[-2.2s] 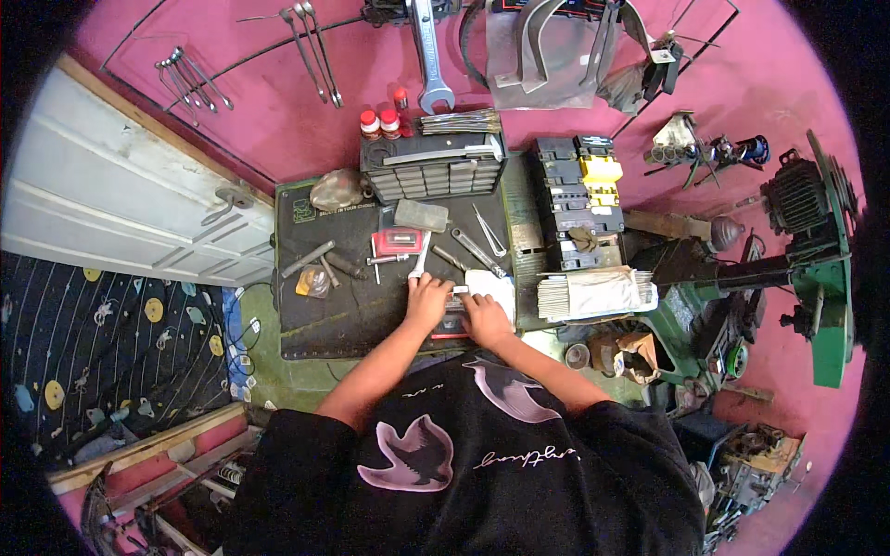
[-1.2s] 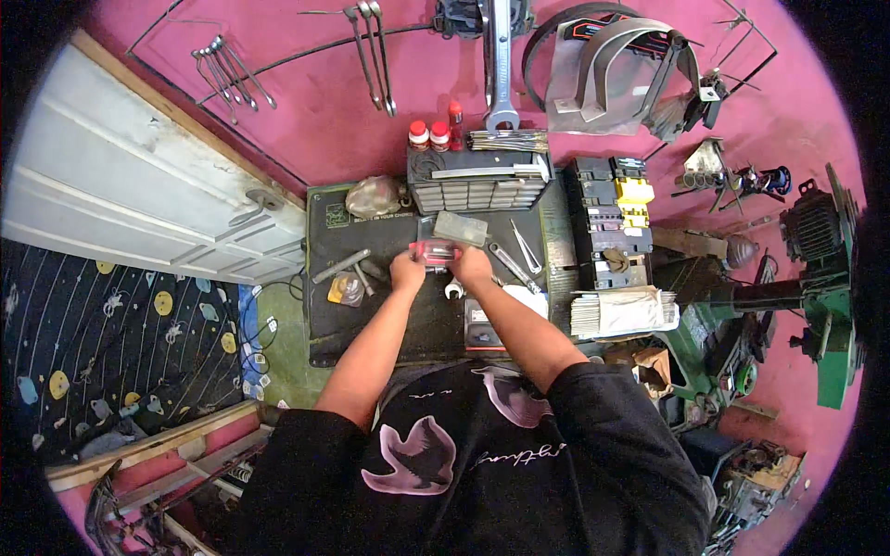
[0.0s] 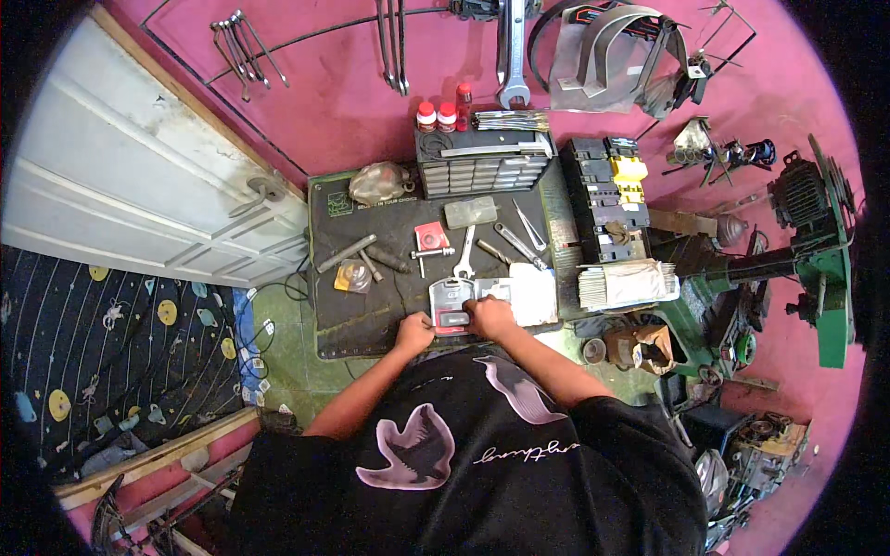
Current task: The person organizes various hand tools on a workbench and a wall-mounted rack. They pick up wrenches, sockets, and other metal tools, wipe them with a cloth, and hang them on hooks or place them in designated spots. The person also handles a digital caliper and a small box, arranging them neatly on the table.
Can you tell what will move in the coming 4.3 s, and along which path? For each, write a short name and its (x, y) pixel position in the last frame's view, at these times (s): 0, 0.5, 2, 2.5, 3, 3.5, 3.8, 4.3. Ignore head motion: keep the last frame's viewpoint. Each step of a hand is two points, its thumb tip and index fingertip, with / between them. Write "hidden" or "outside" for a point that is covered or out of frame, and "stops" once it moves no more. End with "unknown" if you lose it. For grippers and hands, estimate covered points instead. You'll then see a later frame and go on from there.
black blister pack with white label: (494, 291) (494, 291) (405, 309) (404, 310) (404, 310) (409, 312) (410, 309) (443, 306)
red and grey blister pack: (451, 306) (452, 306) (457, 300) (457, 299) (489, 295) stops
left hand: (436, 328)/(429, 325) (437, 329)/(428, 328) (415, 339)/(402, 316) (455, 330)/(453, 308) (484, 323)/(483, 304) (411, 333)/(399, 306) (411, 336)/(404, 314) (440, 335)/(436, 312)
right hand: (473, 324)/(470, 310) (470, 326)/(471, 312) (419, 333)/(412, 310) (472, 322)/(469, 309) (500, 322)/(497, 305) (435, 329)/(426, 307) (428, 329)/(423, 312) (457, 325)/(459, 314)

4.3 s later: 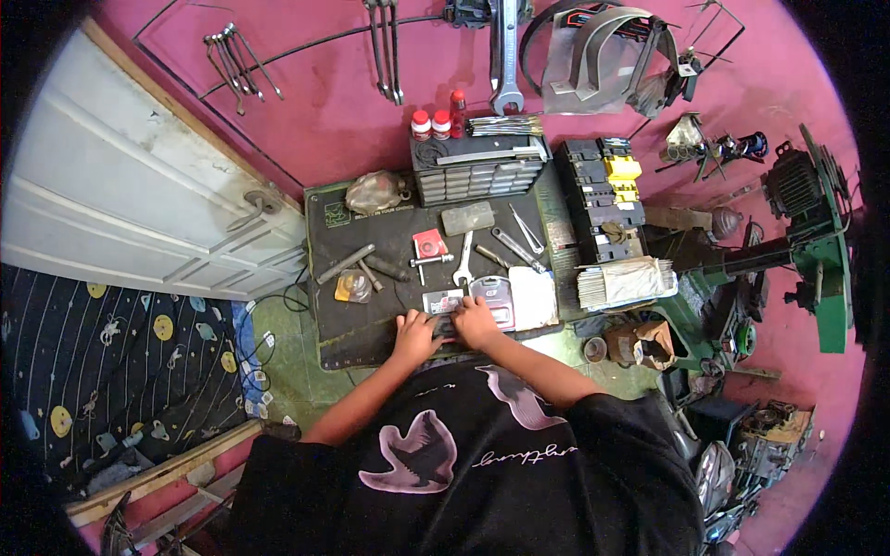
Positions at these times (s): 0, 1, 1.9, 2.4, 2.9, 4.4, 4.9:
clear and yellow bearing packet: (353, 286) (353, 286) (355, 290) (391, 328) (406, 327) stops
small red box: (428, 243) (427, 242) (410, 231) (410, 231) (410, 231) (398, 234) (364, 335)
left hand: (441, 341)/(436, 318) (427, 279)/(424, 264) (355, 297)/(346, 296) (395, 340)/(390, 351) (402, 336)/(390, 329) (388, 244)/(384, 242) (366, 346)/(351, 330)
right hand: (458, 331)/(459, 319) (437, 261)/(432, 250) (374, 300)/(371, 288) (415, 332)/(401, 326) (427, 338)/(418, 325) (411, 244)/(420, 232) (383, 331)/(375, 318)

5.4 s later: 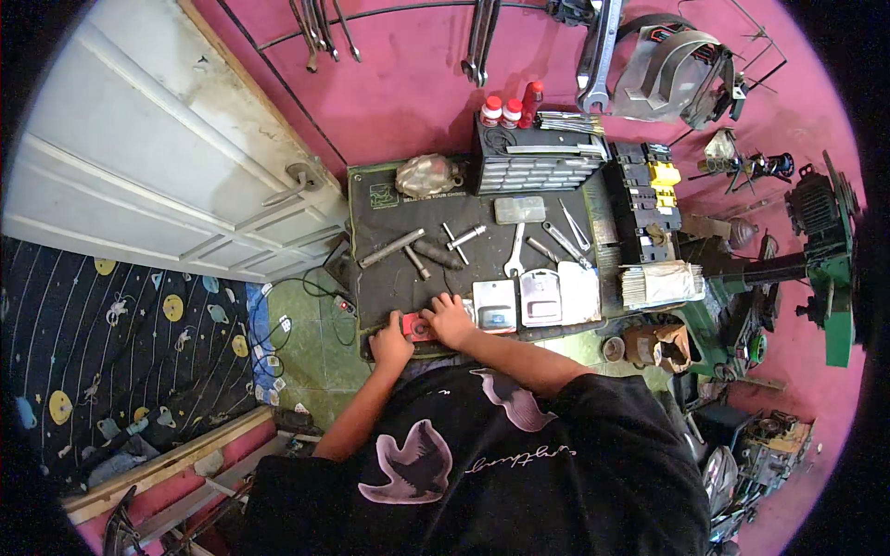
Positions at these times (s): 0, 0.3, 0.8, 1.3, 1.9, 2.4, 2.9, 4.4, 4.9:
grey rectangular sharpening stone: (519, 210) (519, 210) (519, 210) (518, 210) (437, 206) (380, 214) stops
metal divider caliper: (574, 227) (574, 227) (574, 227) (574, 227) (555, 221) (462, 211) (417, 215) (430, 210) (430, 210)
silver open-end wrench: (517, 249) (517, 249) (517, 249) (517, 249) (517, 249) (517, 249) (517, 249) (539, 224) (561, 224)
adjustable wrench: (565, 243) (565, 243) (565, 243) (565, 243) (565, 243) (565, 243) (565, 243) (562, 225) (547, 228)
short metal drill bit: (542, 250) (542, 250) (542, 250) (542, 250) (542, 250) (542, 250) (542, 250) (563, 223) (586, 228)
left hand: (409, 336)/(399, 317) (408, 335)/(402, 321) (482, 292)/(477, 272) (505, 230)/(502, 198) (429, 226)/(422, 196) (373, 235)/(358, 208) (431, 292)/(407, 275) (542, 248)/(529, 246) (560, 238)/(552, 236)
right hand: (431, 323)/(427, 315) (435, 323)/(431, 310) (543, 266)/(572, 233) (546, 249)/(565, 223) (563, 236)/(564, 236) (481, 221)/(479, 221) (441, 218)/(435, 209) (558, 245)/(568, 237) (585, 246)/(593, 245)

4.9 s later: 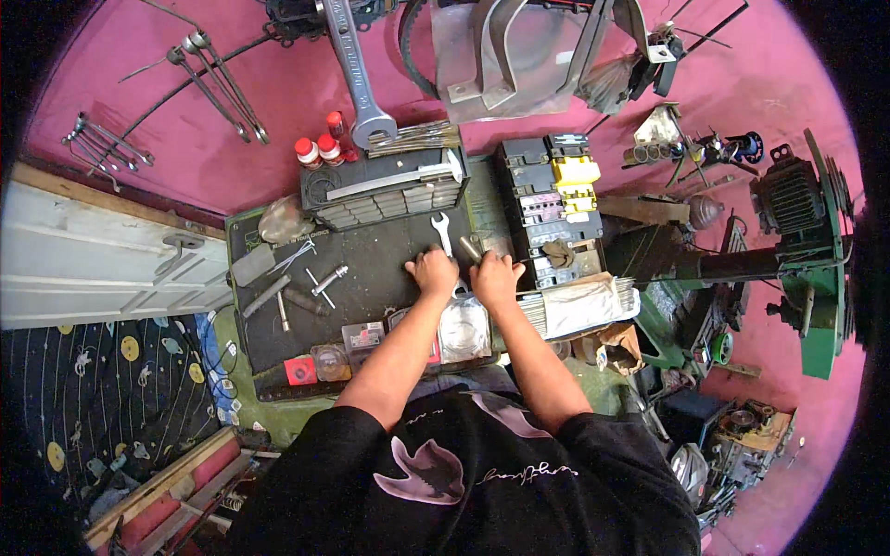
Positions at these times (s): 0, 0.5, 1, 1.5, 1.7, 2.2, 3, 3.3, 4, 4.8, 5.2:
adjustable wrench: (413, 261) (393, 268) (384, 281) (384, 281) (384, 281) (383, 261) (424, 244) (434, 241) (435, 253) stops
short metal drill bit: (471, 250) (383, 274) (359, 274) (370, 261) (373, 256) (366, 260) stops
left hand: (449, 260)/(442, 258) (399, 270)/(399, 284) (378, 281)/(373, 288) (385, 268)/(381, 273) (385, 264)/(379, 269) (381, 278)/(371, 271) (424, 277)/(426, 254) (428, 276)/(433, 252) (427, 289)/(435, 263) (299, 312)/(293, 298) (264, 315)/(260, 302)
right hand: (474, 269)/(487, 265) (403, 281)/(410, 275) (400, 284)/(403, 254) (452, 268)/(463, 251) (441, 264)/(457, 248) (389, 281)/(399, 274) (434, 271)/(438, 257) (435, 269)/(441, 258) (447, 274)/(449, 260) (348, 292)/(345, 279) (304, 280)/(300, 272)

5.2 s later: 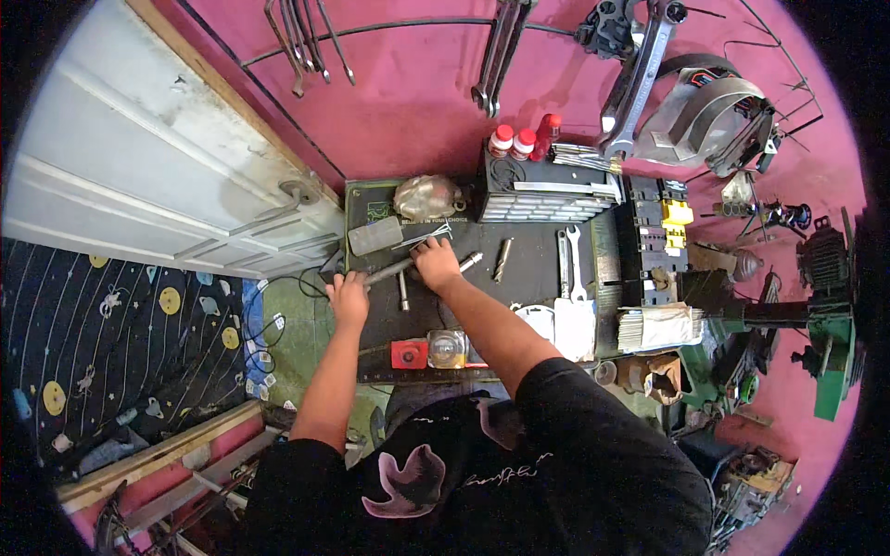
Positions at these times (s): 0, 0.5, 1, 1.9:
long grey metal rod: (389, 270) (453, 274) (539, 256) (543, 252)
left hand: (365, 290)/(363, 275) (427, 266)/(423, 251) (535, 242)/(524, 234) (543, 264)/(533, 250)
right hand: (420, 262)/(415, 252) (486, 296)/(488, 282) (536, 303)/(542, 284) (548, 283)/(557, 280)

